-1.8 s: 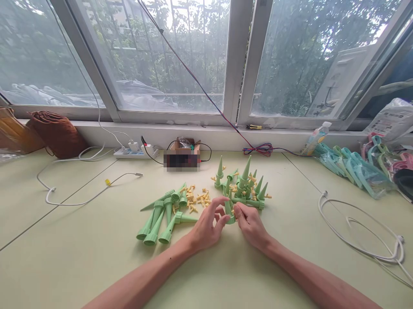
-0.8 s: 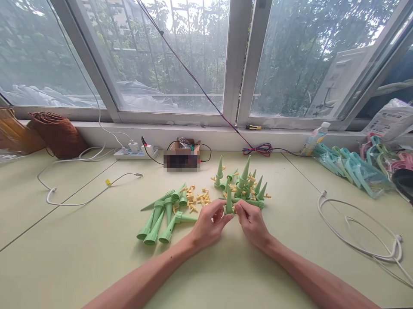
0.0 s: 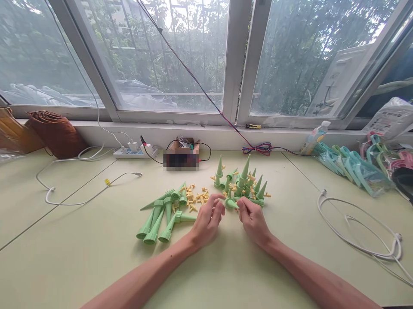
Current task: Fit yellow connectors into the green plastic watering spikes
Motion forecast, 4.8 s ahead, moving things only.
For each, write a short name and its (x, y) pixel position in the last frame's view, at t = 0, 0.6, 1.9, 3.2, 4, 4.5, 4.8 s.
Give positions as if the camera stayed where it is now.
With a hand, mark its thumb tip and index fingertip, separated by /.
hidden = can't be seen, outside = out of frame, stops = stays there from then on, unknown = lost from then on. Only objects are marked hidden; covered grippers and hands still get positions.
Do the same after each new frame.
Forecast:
green plastic watering spike: (231, 204) (229, 214) (230, 212) (231, 208) (229, 213) (229, 210) (229, 210)
left hand: (224, 204)/(227, 201) (230, 206)/(227, 200) (232, 217)/(230, 200) (224, 211)/(229, 201) (227, 206)/(226, 201) (230, 217)/(232, 205) (229, 218)/(232, 207)

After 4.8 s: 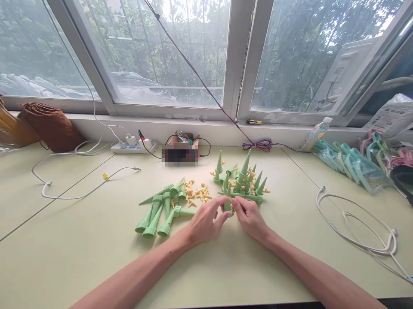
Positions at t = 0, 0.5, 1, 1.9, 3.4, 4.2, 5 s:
green plastic watering spike: (227, 205) (227, 199) (228, 199) (226, 204) (231, 214) (231, 206) (231, 206)
left hand: (228, 213)/(230, 202) (228, 213)/(231, 203) (228, 210)/(230, 202) (221, 198)/(217, 228) (233, 211)/(226, 216) (233, 216)/(231, 207) (224, 207)/(228, 207)

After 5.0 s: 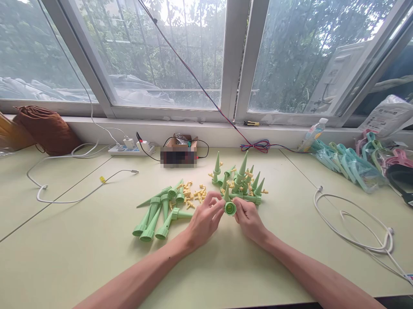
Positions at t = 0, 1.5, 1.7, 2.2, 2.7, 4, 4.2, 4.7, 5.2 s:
green plastic watering spike: (230, 208) (226, 200) (226, 201) (228, 205) (230, 203) (230, 214) stops
left hand: (222, 209)/(227, 209) (231, 212)/(222, 217) (231, 213)/(222, 217) (227, 215)/(229, 212) (225, 207)/(226, 197) (231, 213)/(228, 201) (230, 213)/(229, 201) (230, 212)/(231, 203) (228, 209)/(229, 199)

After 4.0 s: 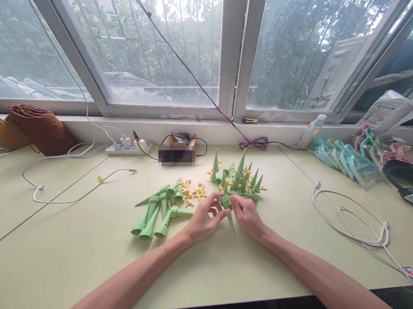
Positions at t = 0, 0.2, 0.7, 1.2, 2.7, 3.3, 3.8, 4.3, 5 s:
green plastic watering spike: (228, 211) (227, 211) (228, 210) (226, 209) (224, 215) (222, 214) (221, 207) (218, 210) (215, 216)
yellow valve connector: (231, 206) (231, 206) (232, 207) (230, 205) (228, 204) (226, 202) (226, 202) (223, 205) (220, 209)
left hand: (229, 210)/(226, 198) (228, 210)/(227, 199) (228, 210)/(229, 200) (226, 207)/(227, 197) (227, 203)/(231, 192) (226, 201)/(229, 189) (223, 201)/(223, 190) (220, 204)/(218, 197) (213, 196)/(212, 195)
right hand: (231, 197)/(236, 211) (231, 197)/(234, 211) (232, 196)/(234, 211) (233, 197)/(234, 212) (226, 209)/(233, 213) (226, 207)/(233, 212) (230, 200)/(231, 203) (227, 201)/(228, 209) (229, 197)/(232, 209)

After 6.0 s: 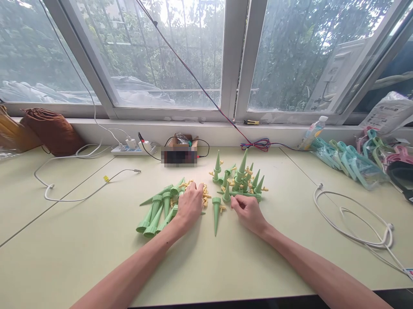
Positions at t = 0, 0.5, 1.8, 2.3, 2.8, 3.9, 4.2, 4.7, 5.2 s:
small yellow valve screw: hidden hidden hidden hidden (213, 185) (225, 203) stops
left hand: (193, 197)/(201, 194) (192, 198)/(200, 193) (195, 196)/(201, 193) (197, 194)/(206, 188) (209, 194)/(219, 186) (223, 203)/(229, 199) stops
right hand: (232, 197)/(237, 212) (232, 198)/(237, 213) (232, 200)/(240, 213) (229, 202)/(236, 213) (226, 205)/(235, 214) (225, 206)/(223, 203) stops

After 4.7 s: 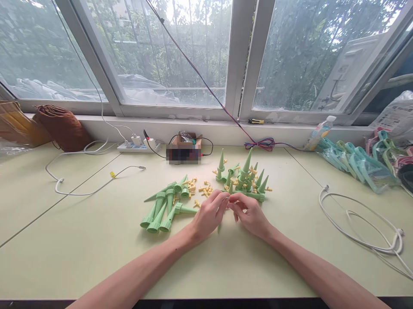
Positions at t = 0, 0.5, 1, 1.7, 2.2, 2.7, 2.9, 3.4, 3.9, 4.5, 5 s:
green plastic watering spike: (219, 227) (219, 227) (219, 227) (220, 206) (220, 205) (220, 206) (219, 206) (221, 208) stops
small yellow valve screw: (228, 203) (229, 201) (237, 193) (237, 194) (236, 194) (236, 195) (234, 196) (232, 197) stops
left hand: (225, 200)/(231, 200) (226, 201)/(232, 200) (222, 196)/(223, 198) (224, 199)/(223, 196) (225, 202)/(224, 199) (224, 196)/(223, 196) (222, 194)/(220, 194) (222, 194)/(220, 197) stops
right hand: (229, 203)/(227, 205) (229, 203)/(228, 204) (237, 194)/(238, 196) (237, 195)/(239, 197) (237, 195)/(238, 196) (237, 195)/(237, 197) (236, 197)/(237, 200) (233, 198)/(233, 202) (230, 200)/(230, 201) (231, 199)/(230, 202) (232, 198)/(233, 207)

